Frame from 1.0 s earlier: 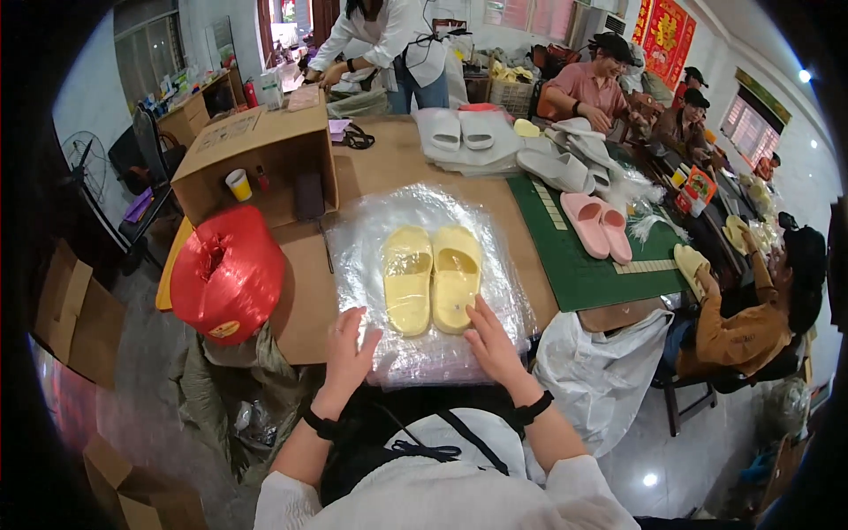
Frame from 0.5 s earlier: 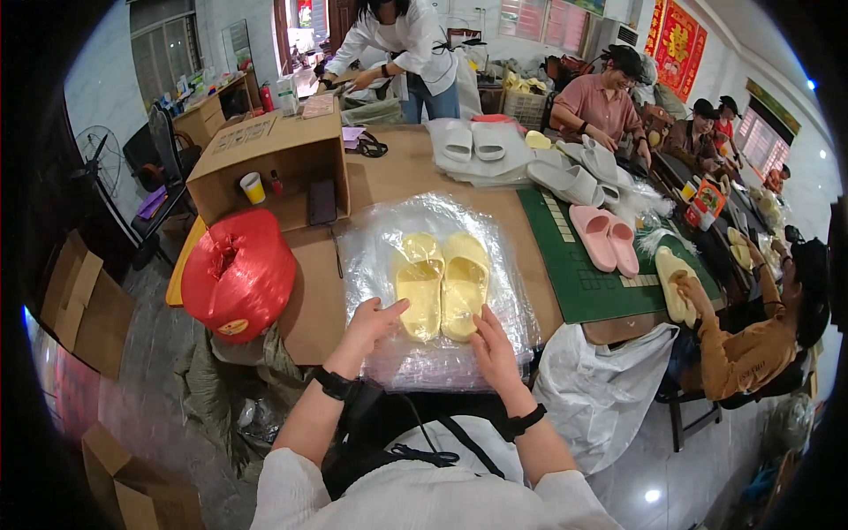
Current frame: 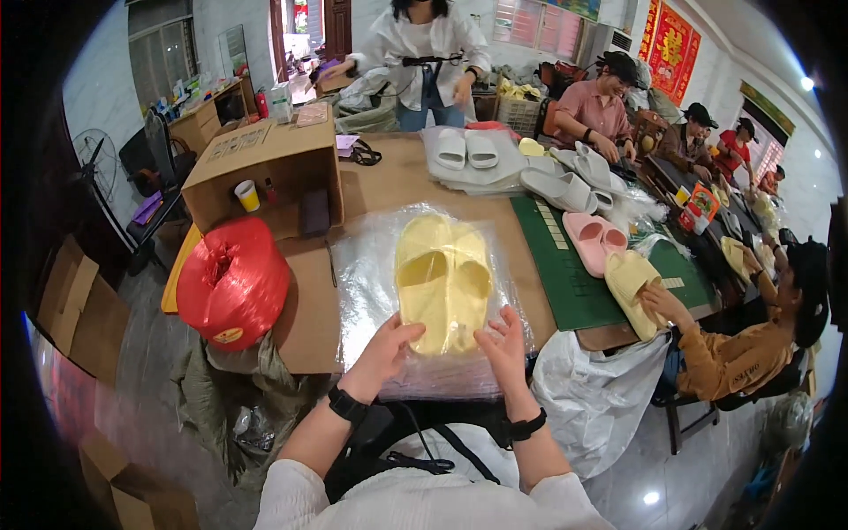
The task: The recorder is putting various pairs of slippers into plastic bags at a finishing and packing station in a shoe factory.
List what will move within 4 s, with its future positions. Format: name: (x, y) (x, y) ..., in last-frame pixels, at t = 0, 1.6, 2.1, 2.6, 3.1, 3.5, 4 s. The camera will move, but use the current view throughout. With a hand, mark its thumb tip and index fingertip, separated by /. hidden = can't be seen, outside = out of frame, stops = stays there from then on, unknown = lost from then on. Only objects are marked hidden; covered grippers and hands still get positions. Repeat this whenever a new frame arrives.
pair of yellow slippers: (636, 291) (636, 291) (636, 291) (631, 288) (621, 292) (593, 300) (491, 391)
left hand: (421, 325)/(425, 310) (249, 389)/(256, 389) (240, 395)/(232, 402) (345, 382)/(330, 352) (413, 365)/(408, 332) (424, 365)/(423, 337) (417, 340)/(424, 325)
right hand: (480, 330)/(497, 310) (431, 370)/(431, 363) (607, 322)/(612, 314) (634, 295)/(645, 295) (632, 295)/(636, 293) (607, 306)/(609, 298) (512, 398)/(518, 375)

